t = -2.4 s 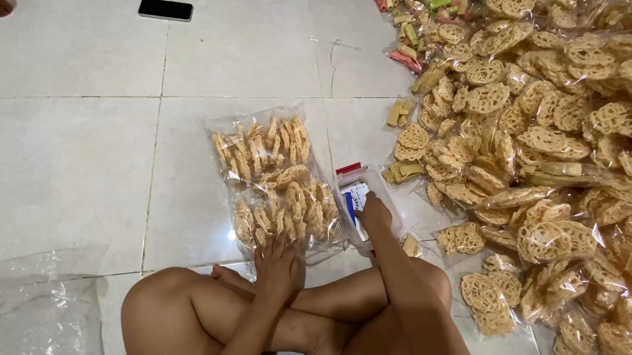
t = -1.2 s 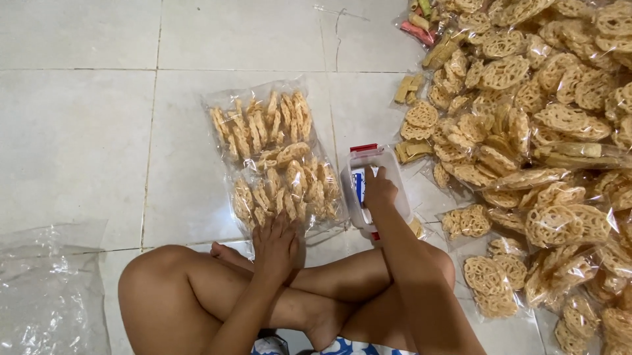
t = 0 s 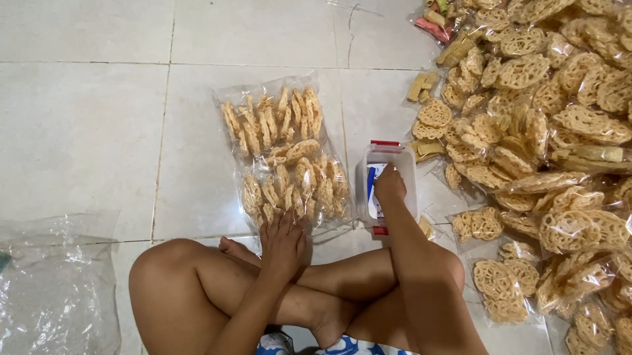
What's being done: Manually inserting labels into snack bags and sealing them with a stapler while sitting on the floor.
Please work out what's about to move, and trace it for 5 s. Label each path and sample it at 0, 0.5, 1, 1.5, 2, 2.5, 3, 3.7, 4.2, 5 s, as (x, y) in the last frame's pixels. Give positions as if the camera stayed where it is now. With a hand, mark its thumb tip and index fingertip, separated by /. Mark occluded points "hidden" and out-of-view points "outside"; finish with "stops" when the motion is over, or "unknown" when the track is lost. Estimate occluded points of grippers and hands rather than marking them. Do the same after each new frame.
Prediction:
clear plastic box with red clips: (385, 187) (386, 187) (381, 192) (388, 207) stops
stack of white paper labels: (379, 189) (380, 189) (383, 190) (396, 195) (343, 264) (353, 258) (388, 188) (394, 189) (401, 213) (401, 213)
single white printed label: hidden hidden hidden hidden hidden (317, 253) (298, 247) (294, 243) (324, 262) (310, 200)
left hand: (302, 234)/(305, 219) (303, 236)/(304, 221) (303, 233)/(306, 220) (332, 250)/(317, 214) (320, 255)/(330, 253) (306, 242)/(312, 239) (285, 232)/(281, 236) (285, 236)/(272, 228) (299, 222)/(301, 214) (307, 231)/(311, 207)
right hand: (375, 181)/(391, 167) (376, 181)/(389, 171) (381, 173)/(389, 172) (427, 182)/(429, 179) (369, 236)/(369, 223) (361, 238)/(362, 233) (389, 184)/(407, 167) (408, 184)/(417, 181) (332, 247)/(331, 245) (321, 217)/(321, 211)

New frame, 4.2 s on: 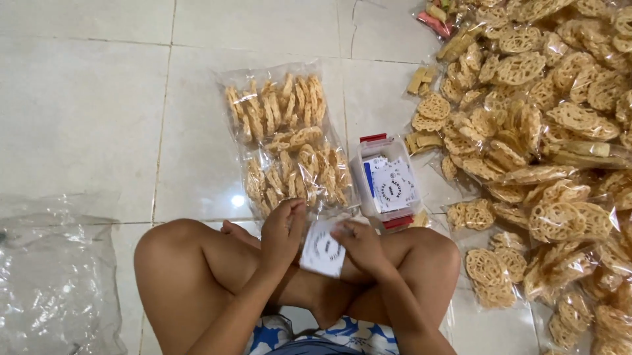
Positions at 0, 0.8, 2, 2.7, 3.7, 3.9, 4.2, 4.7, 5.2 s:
large clear bag of crackers: (287, 148) (286, 151) (289, 146) (318, 189) (314, 197) (314, 197) (314, 197) (314, 197) (310, 170)
single white printed label: (325, 247) (313, 187) (309, 164) hidden hidden hidden hidden hidden hidden
left hand: (304, 206)/(305, 199) (309, 216)/(315, 192) (258, 216)/(258, 211) (263, 163)/(241, 153) (136, 174)/(163, 113) (254, 250)/(230, 157) (220, 201)/(201, 174) (218, 223)/(185, 168) (303, 250)/(246, 197)
right hand: (333, 232)/(332, 231) (322, 204)/(322, 199) (356, 183)/(355, 185) (401, 141)/(412, 127) (433, 203)/(444, 181) (350, 243)/(388, 212) (371, 249)/(381, 241) (267, 295)/(263, 276) (286, 245)/(324, 188)

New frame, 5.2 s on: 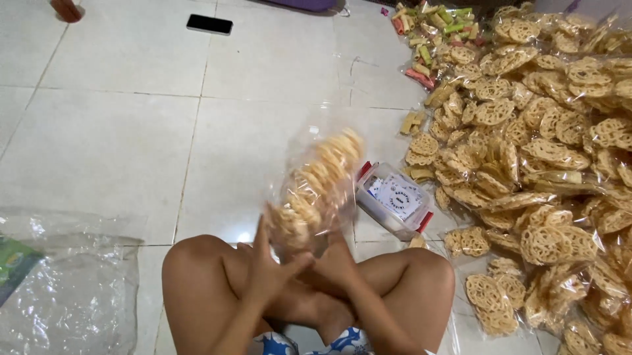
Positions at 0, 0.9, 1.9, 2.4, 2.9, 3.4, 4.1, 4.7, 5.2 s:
large clear bag of crackers: (316, 187) (338, 204) (341, 227) (354, 249) (356, 251) (361, 250) (356, 251) (357, 257) (355, 257)
left hand: (310, 258)/(262, 214) (285, 224)/(273, 182) (244, 223)/(282, 179) (271, 268)/(279, 235) (281, 283)/(275, 244) (281, 276)/(287, 271) (295, 276)/(304, 276) (303, 286)/(309, 291) (307, 286)/(309, 290)
right hand: (295, 252)/(328, 206) (410, 220)/(403, 197) (411, 187)/(404, 172) (431, 269)/(432, 256) (433, 265)/(431, 259) (357, 283)/(348, 282) (300, 279)/(299, 275) (329, 266)/(327, 271) (316, 287)/(309, 281)

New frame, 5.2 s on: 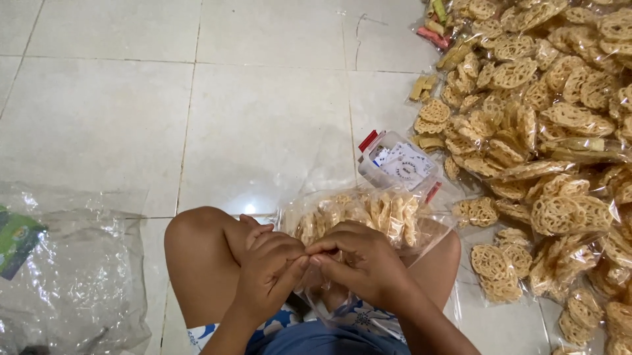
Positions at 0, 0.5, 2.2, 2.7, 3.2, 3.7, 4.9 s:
large clear bag of crackers: (355, 227) (356, 226) (349, 232) (349, 233) (349, 224) (349, 226) (339, 234)
left hand: (306, 257)/(308, 261) (311, 263)/(313, 265) (252, 250)/(265, 250) (248, 254)/(261, 254) (250, 257)/(251, 226) (277, 242)/(268, 199) (237, 227)/(253, 223)
right hand: (315, 258)/(308, 251) (324, 260)/(322, 257) unknown

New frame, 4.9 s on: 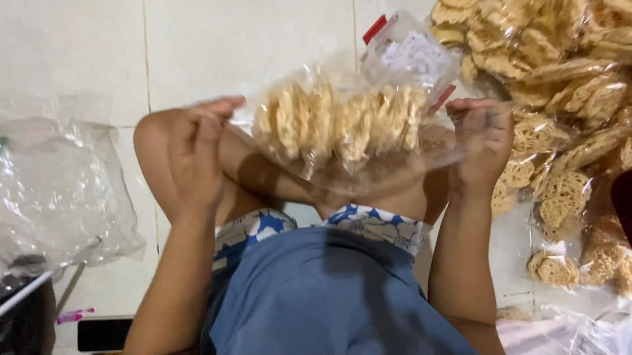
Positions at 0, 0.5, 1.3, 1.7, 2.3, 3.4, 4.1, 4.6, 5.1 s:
large clear bag of crackers: (339, 126) (328, 133) (327, 136) (330, 83) (330, 113) (317, 169) (340, 104) (341, 88) (343, 100)
left hand: (211, 113)/(232, 109) (218, 130)/(229, 121) (215, 149)/(219, 133) (208, 41)/(213, 37) (190, 85)/(212, 105) (198, 231)/(206, 258) (176, 120)/(195, 107) (239, 71)/(244, 41) (241, 101)/(237, 65)
right hand: (476, 105)/(471, 107) (454, 127)/(451, 123) (462, 149)/(456, 146) (499, 61)/(495, 65) (497, 111)/(477, 111) (458, 213)/(437, 232) (544, 108)/(525, 109) (469, 76)/(456, 65) (479, 100)/(468, 89)

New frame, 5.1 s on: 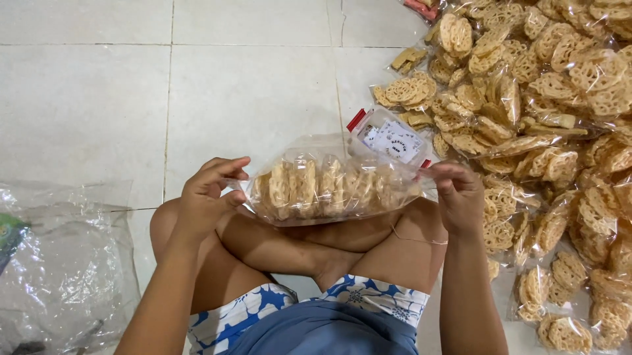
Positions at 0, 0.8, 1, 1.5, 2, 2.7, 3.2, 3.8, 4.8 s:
large clear bag of crackers: (332, 187) (336, 188) (335, 186) (335, 191) (329, 208) (318, 238) (321, 243) (317, 243) (315, 243)
left hand: (248, 193)/(245, 166) (239, 189)/(248, 182) (233, 184)/(243, 179) (234, 191)/(244, 184) (225, 197)/(240, 208) (208, 254)/(215, 278) (225, 296)/(228, 295) (229, 319)/(230, 330) (250, 305)/(236, 298)
right hand: (443, 182)/(434, 172) (445, 183)/(430, 176) (450, 186)/(432, 179) (454, 192)/(433, 185) (466, 197)/(440, 196) (444, 230)/(423, 241) (443, 270)/(425, 286) (409, 287)/(398, 295) (388, 294)/(393, 277)

